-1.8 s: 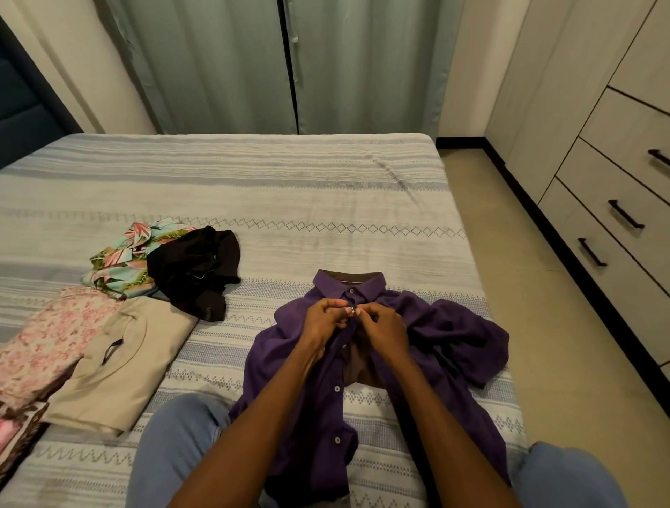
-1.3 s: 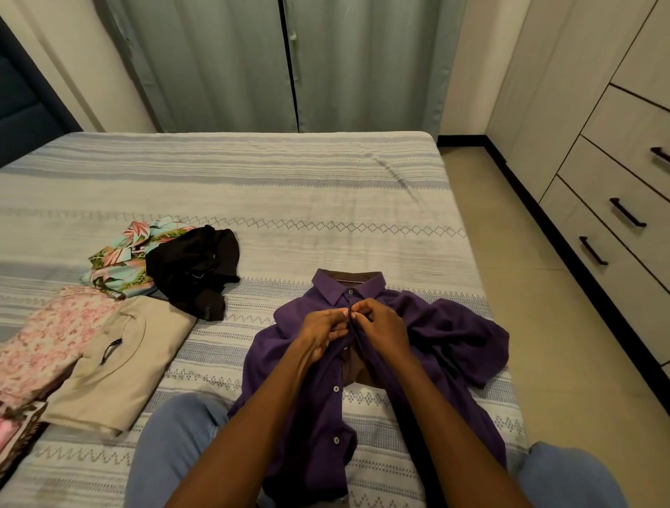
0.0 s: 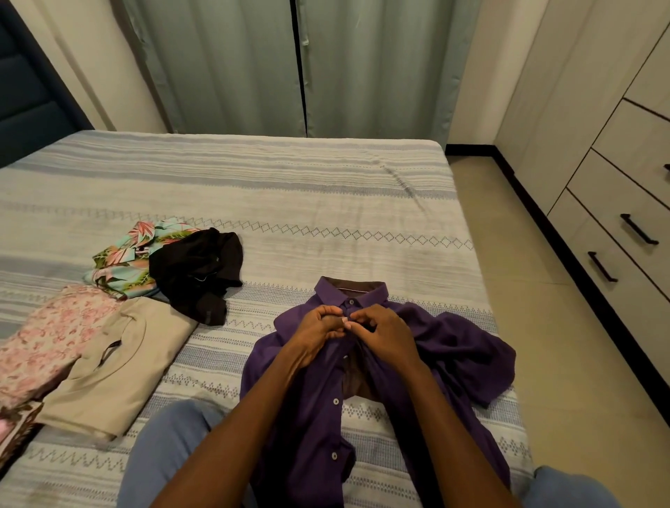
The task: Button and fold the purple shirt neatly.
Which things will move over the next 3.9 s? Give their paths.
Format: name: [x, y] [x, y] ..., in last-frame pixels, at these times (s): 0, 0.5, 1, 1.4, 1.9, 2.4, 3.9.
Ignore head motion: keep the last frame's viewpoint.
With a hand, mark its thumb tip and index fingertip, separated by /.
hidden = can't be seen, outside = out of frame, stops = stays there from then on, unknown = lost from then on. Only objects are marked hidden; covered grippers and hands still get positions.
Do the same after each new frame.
left hand: [346, 322]/[341, 314] [351, 321]/[344, 314] [350, 325]/[353, 328] [353, 324]/[355, 326] [352, 307]/[349, 314] [346, 355]/[338, 353] [351, 355]/[350, 350]
right hand: [349, 322]/[352, 318] [358, 323]/[355, 317] [356, 326]/[354, 321] [354, 327]/[357, 321] [365, 321]/[363, 312] [364, 354]/[366, 353] [361, 358]/[358, 349]

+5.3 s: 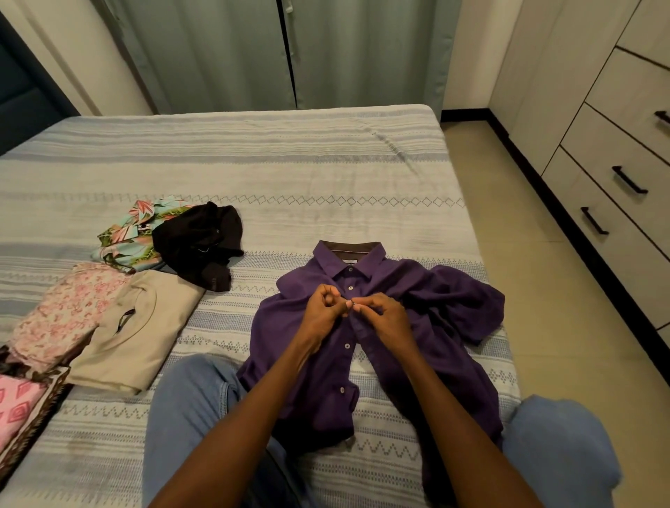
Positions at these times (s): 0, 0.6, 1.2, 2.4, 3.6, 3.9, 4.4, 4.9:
left hand: [346, 304]/[337, 297] [352, 301]/[346, 303] [354, 343]/[347, 338] [346, 360]/[350, 355] [358, 356]/[358, 352] [357, 354]/[359, 354] [354, 350]/[352, 346] [355, 344]/[346, 337]
right hand: [356, 307]/[354, 301] [368, 326]/[370, 326] [382, 337]/[384, 330] [390, 354]/[399, 352] [364, 356]/[368, 356] [362, 354]/[363, 352] [364, 352]/[360, 347] [361, 345]/[362, 340]

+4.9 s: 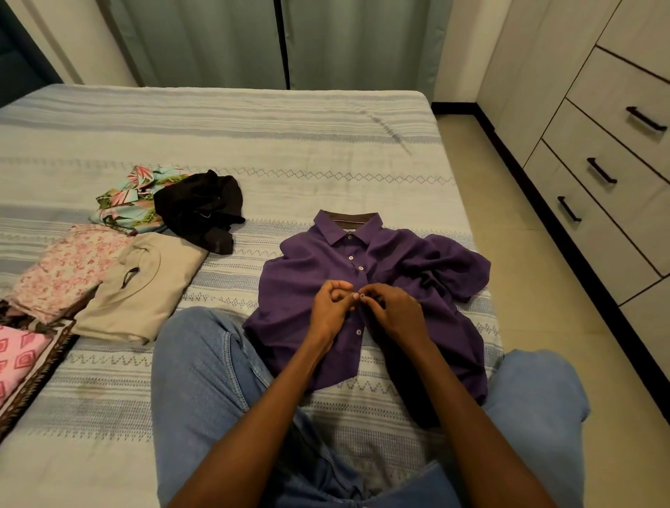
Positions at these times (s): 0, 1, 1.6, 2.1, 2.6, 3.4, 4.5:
left hand: [358, 296]/[350, 290] [350, 304]/[347, 305] [357, 299]/[358, 304] [357, 298]/[360, 304] [354, 298]/[358, 299] [358, 261]/[359, 265] [342, 302]/[340, 303]
right hand: [363, 296]/[364, 292] [365, 305]/[373, 304] [373, 301]/[377, 299] [368, 301]/[367, 298] [364, 296]/[365, 291] [371, 273]/[372, 262] [365, 305]/[370, 302]

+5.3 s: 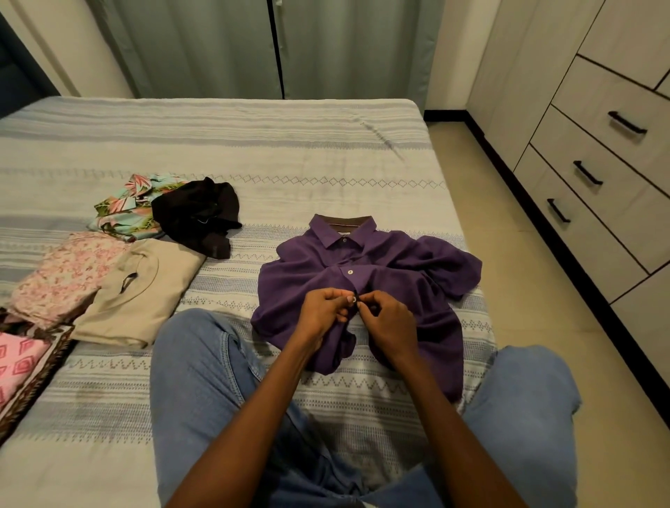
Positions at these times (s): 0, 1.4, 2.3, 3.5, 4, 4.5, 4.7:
purple button-up shirt: [366, 289] [367, 284] [368, 280] [363, 277] [363, 275] [363, 287] [363, 288]
left hand: [350, 300]/[353, 299] [348, 297]/[357, 296] [348, 289]/[355, 292] [328, 291]/[321, 295] [313, 288]/[306, 292] [320, 308]/[319, 303] [348, 322]/[332, 315]
right hand: [359, 303]/[360, 301] [357, 296]/[357, 296] [359, 288]/[355, 284] [359, 292]/[368, 292] [364, 293]/[363, 298] [380, 326]/[376, 319] [356, 318]/[358, 308]

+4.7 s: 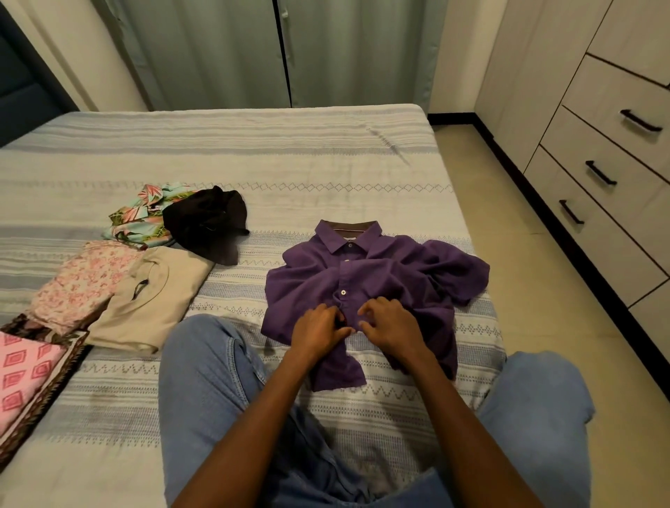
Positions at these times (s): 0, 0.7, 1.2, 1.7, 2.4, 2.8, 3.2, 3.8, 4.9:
left hand: [352, 327]/[338, 320] [344, 338]/[340, 340] [349, 335]/[340, 326] [353, 331]/[349, 335] [349, 329]/[353, 333] [354, 321]/[357, 328] [355, 320]/[357, 327] [332, 283]/[333, 284] [321, 183]/[317, 187]
right hand: [361, 323]/[362, 313] [368, 330]/[370, 336] [370, 337]/[368, 333] [364, 328]/[368, 327] [362, 331]/[358, 325] [361, 328]/[363, 320] [365, 321]/[361, 317] [372, 286]/[371, 289] [383, 183]/[383, 180]

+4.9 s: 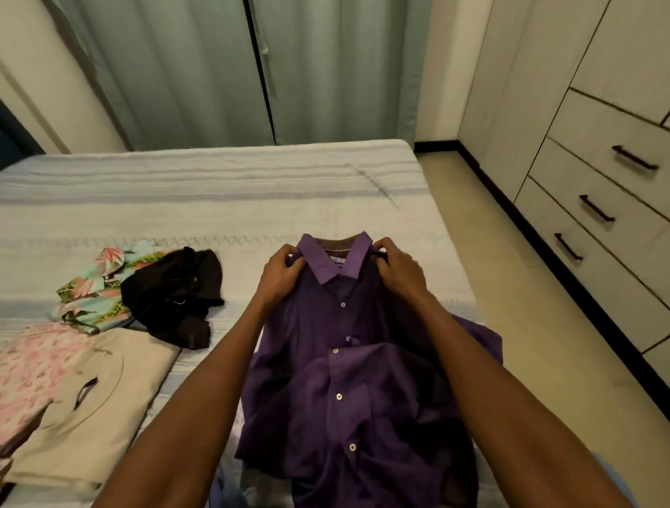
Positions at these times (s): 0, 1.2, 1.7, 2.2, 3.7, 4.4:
purple button-up shirt: [356, 382] [372, 118] [369, 140] [381, 174] [336, 177] [361, 318]
left hand: [305, 258]/[301, 261] outside outside outside [263, 212]/[268, 205] [281, 401]/[282, 394]
right hand: [376, 255]/[375, 251] outside outside outside [434, 187]/[426, 182] [450, 422]/[438, 402]

